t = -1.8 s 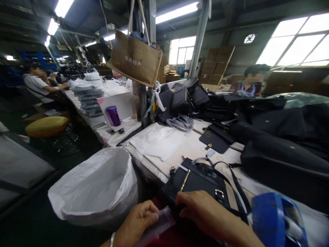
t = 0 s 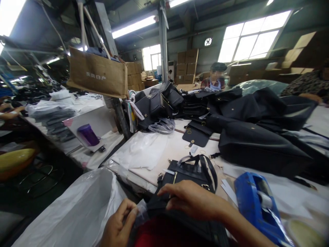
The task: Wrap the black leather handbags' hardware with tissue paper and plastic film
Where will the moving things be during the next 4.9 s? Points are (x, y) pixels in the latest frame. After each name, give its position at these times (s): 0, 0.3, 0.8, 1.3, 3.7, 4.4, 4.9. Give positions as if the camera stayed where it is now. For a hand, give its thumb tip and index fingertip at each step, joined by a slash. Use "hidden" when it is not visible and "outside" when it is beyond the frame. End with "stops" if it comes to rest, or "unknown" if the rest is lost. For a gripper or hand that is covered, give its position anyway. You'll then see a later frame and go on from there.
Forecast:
black leather handbag with gold zipper: (185, 187) (187, 191) (185, 209) (189, 210) (188, 195) (187, 197) (189, 193)
clear plastic strap sleeve: (140, 214) (144, 216) (145, 221) (149, 222) (142, 192) (153, 190) (156, 186)
left hand: (138, 208)/(136, 218) (140, 209)/(140, 218) (143, 216)/(144, 216) (149, 214)/(152, 210) (146, 182)/(144, 187) (154, 181)/(153, 187) (157, 178)/(156, 183)
right hand: (170, 210)/(159, 198) (171, 208)/(162, 206) (165, 200)/(163, 201) (168, 200)/(166, 199) (155, 181)/(159, 179) (164, 183)/(166, 182) (169, 178)/(167, 177)

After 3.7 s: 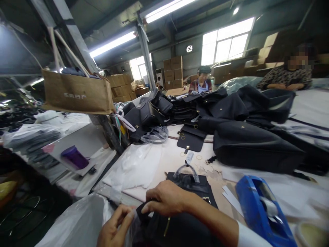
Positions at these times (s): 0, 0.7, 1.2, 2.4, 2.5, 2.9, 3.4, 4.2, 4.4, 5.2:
black leather handbag with gold zipper: (185, 221) (186, 220) (188, 215) (185, 211) (184, 210) (179, 210) (175, 213) (184, 211) (184, 209) (184, 200)
clear plastic strap sleeve: (133, 225) (145, 219) (150, 212) (156, 192) (157, 192) (155, 191) (147, 201) (152, 212) (152, 208) (161, 187)
left hand: (136, 212)/(135, 216) (146, 207)/(146, 214) (150, 203)/(150, 208) (159, 185)/(159, 189) (160, 183)/(160, 188) (162, 179)/(161, 182) (151, 187)/(157, 193) unknown
right hand: (146, 209)/(152, 203) (159, 206)/(162, 203) (164, 199)/(162, 197) (166, 187)/(159, 182) (166, 188)/(161, 182) (161, 182)/(160, 176) (160, 184)/(163, 186) (171, 193)/(171, 192) (173, 194)/(173, 193) (173, 183)/(172, 184)

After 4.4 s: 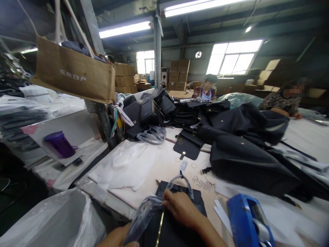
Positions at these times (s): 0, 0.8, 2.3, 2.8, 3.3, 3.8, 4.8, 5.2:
black leather handbag with gold zipper: (176, 222) (177, 213) (180, 218) (181, 218) (181, 218) (182, 219) (182, 216) (184, 207)
clear plastic strap sleeve: (141, 218) (155, 195) (155, 200) (156, 196) (156, 198) (158, 197) (158, 200) (161, 206)
left hand: (138, 244)/(143, 238) (154, 199)/(155, 201) (158, 185)/(156, 191) (161, 191)/(160, 184) (160, 185)/(159, 188) (162, 183)/(161, 189) (165, 184)/(163, 190) (163, 187)/(161, 190)
right hand: (166, 204)/(165, 202) (168, 192)/(167, 193) (167, 192)/(167, 192) (168, 190)/(167, 189) (168, 189)/(167, 189) (170, 192)/(169, 186) (170, 199)/(167, 199) (171, 208)/(170, 211)

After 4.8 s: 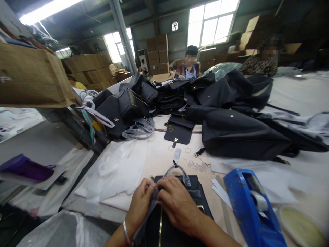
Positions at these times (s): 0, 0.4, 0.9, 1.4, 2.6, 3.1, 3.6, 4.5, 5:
black leather handbag with gold zipper: (177, 216) (181, 201) (180, 203) (177, 209) (178, 214) (176, 222) (175, 226) (175, 222) (174, 219)
clear plastic strap sleeve: (149, 206) (155, 209) (152, 215) (151, 208) (149, 213) (135, 242) (136, 233) (149, 211) (155, 205)
left hand: (156, 184)/(155, 191) (153, 188)/(153, 191) (156, 204)/(153, 209) (154, 202)/(152, 210) (152, 209)/(153, 203) outside outside/(115, 243) (144, 208)/(148, 212) (152, 204)/(156, 206)
right hand: (163, 201)/(159, 201) (167, 206)/(166, 210) (163, 201)/(163, 207) (162, 215)/(158, 196) (157, 203)/(156, 208) (158, 202)/(155, 208) (156, 206)/(153, 210) (169, 200)/(164, 199) (170, 188)/(165, 185)

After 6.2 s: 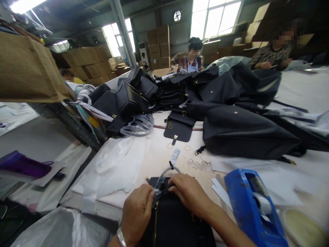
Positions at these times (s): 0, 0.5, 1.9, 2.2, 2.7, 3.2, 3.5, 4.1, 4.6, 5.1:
black leather handbag with gold zipper: (174, 217) (174, 216) (173, 210) (172, 209) (173, 207) (172, 209) (174, 209) (170, 212) stops
clear plastic strap sleeve: (157, 194) (161, 192) (158, 208) (165, 209) (171, 206) (168, 209) (162, 212) (155, 218) (147, 223) (150, 222)
left hand: (152, 193)/(154, 197) (158, 191)/(162, 193) (155, 191)/(154, 193) (159, 195)/(160, 188) (166, 208)/(166, 186) (160, 199)/(160, 188) (153, 205)/(156, 196) (142, 200)/(146, 205) (146, 196)/(146, 196) (152, 191)/(150, 196)
right hand: (171, 188)/(169, 186) (174, 190)/(171, 187) (186, 187)/(184, 191) (187, 194)/(184, 195) (182, 195)/(182, 194) (183, 192)/(182, 194) (183, 188)/(181, 187) (158, 192)/(158, 193) (161, 193)/(156, 189) (161, 195)/(155, 191)

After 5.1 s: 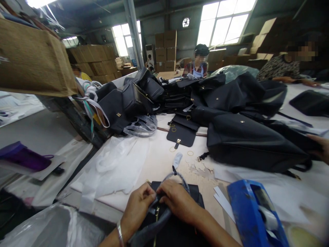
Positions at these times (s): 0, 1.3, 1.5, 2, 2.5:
black leather handbag with gold zipper: (173, 220) (173, 230) (174, 227) (179, 227) (174, 240)
clear plastic strap sleeve: (152, 228) (148, 234) (144, 238) (150, 217) (136, 226)
left hand: (155, 195)/(153, 200) (165, 184)/(164, 188) (164, 187)/(165, 189) (168, 187)/(164, 188) (152, 180)/(153, 181)
right hand: (164, 200)/(158, 195) (169, 199)/(159, 183) (166, 223)/(154, 210) (133, 245)/(129, 225) (158, 201)/(154, 201)

